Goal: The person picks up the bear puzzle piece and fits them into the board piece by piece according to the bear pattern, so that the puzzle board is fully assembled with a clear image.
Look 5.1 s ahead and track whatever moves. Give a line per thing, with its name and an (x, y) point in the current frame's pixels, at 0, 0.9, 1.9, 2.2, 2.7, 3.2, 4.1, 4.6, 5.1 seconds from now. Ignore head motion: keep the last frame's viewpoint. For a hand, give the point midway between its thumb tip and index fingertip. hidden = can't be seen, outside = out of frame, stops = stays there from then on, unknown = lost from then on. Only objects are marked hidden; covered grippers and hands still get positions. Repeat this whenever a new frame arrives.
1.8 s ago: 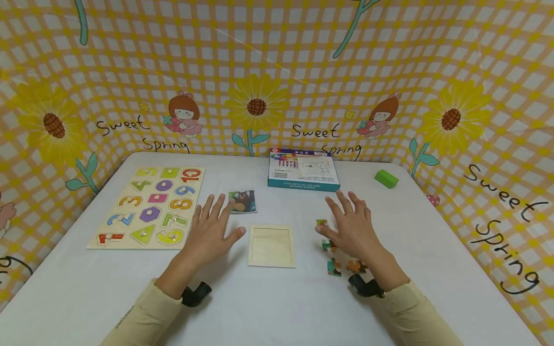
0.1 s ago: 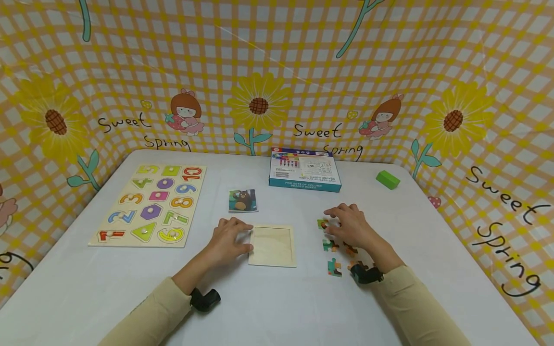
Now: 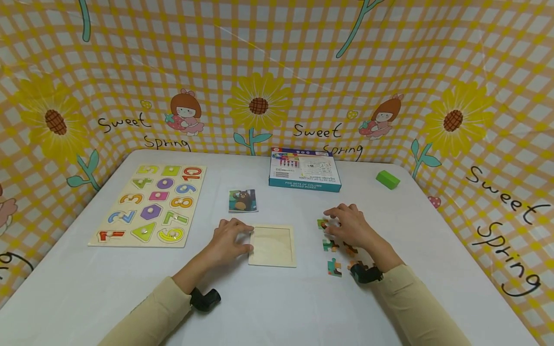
light green corner puzzle piece: (323, 224) (322, 224) (322, 224) (323, 225) (318, 223) (305, 222) (274, 231) (264, 232) (261, 232)
right hand: (339, 221) (340, 223) (341, 224) (340, 224) (337, 221) (324, 222) (294, 231) (283, 231) (279, 231)

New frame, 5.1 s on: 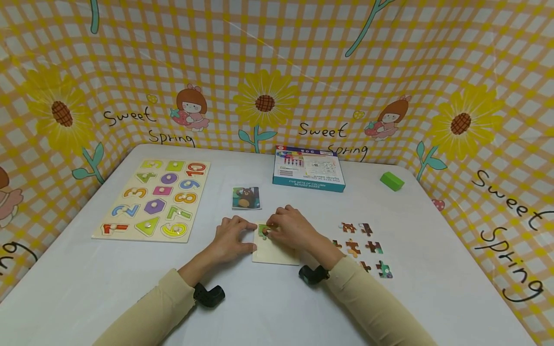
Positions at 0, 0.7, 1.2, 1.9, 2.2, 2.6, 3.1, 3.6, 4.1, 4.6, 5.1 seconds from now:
right hand: (283, 230) (282, 230) (284, 229) (317, 225) (335, 224) (354, 225) (361, 225) (363, 226) (364, 226) (364, 225) (360, 223)

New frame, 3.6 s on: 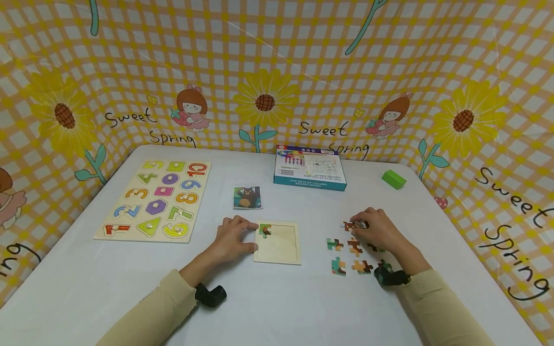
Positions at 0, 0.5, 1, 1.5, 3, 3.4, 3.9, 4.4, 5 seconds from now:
brown bear face puzzle piece: (350, 227) (350, 227) (350, 226) (345, 223) (290, 227) (282, 228) (278, 229) stops
right hand: (365, 225) (365, 225) (366, 224) (361, 222) (307, 228) (300, 229) (297, 229) stops

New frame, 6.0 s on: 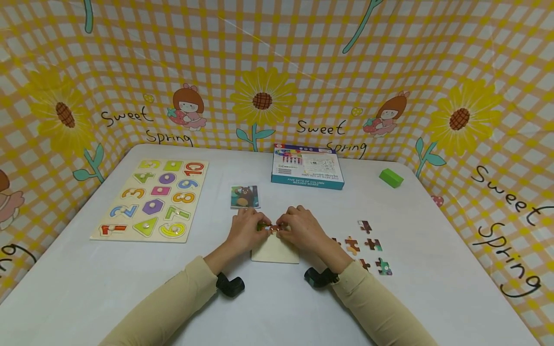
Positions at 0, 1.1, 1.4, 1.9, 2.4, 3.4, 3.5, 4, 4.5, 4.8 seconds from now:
dark brown and white corner puzzle piece: (364, 226) (364, 226) (364, 226) (364, 226) (365, 225) (365, 226) (365, 226) (362, 224) (343, 227) (327, 230)
right hand: (292, 229) (310, 224) (331, 222) (363, 221) (376, 223) (379, 225) (379, 225) (378, 224) (359, 225) (344, 228)

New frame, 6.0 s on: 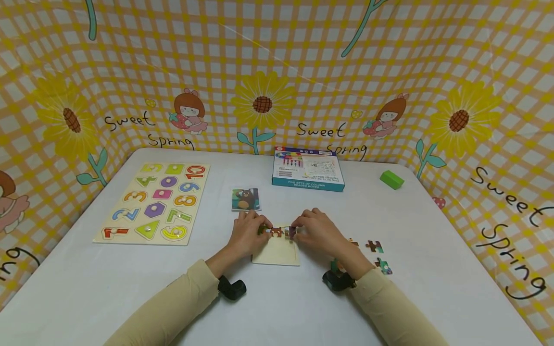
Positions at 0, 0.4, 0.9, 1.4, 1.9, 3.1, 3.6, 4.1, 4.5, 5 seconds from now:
left hand: (286, 230) (286, 230) (286, 229) (298, 230) (298, 230) (271, 241) stops
right hand: (308, 232) (305, 232) (304, 232) (304, 232) (303, 232) (304, 231) (321, 231) (341, 239) (346, 243) (347, 244)

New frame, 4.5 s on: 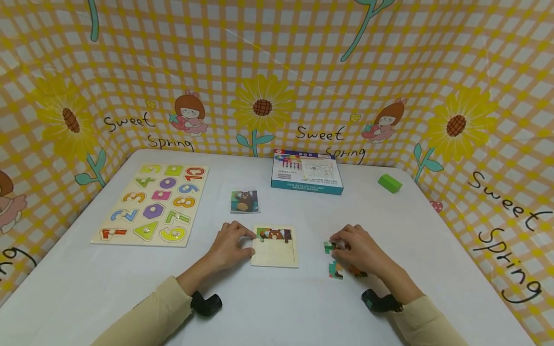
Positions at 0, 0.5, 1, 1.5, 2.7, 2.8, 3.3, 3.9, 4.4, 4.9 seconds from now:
teal and dark brown edge puzzle piece: (331, 247) (331, 247) (331, 247) (319, 244) (269, 241) (268, 242) (262, 243) stops
right hand: (345, 245) (346, 247) (346, 247) (335, 242) (288, 240) (286, 240) (280, 242) stops

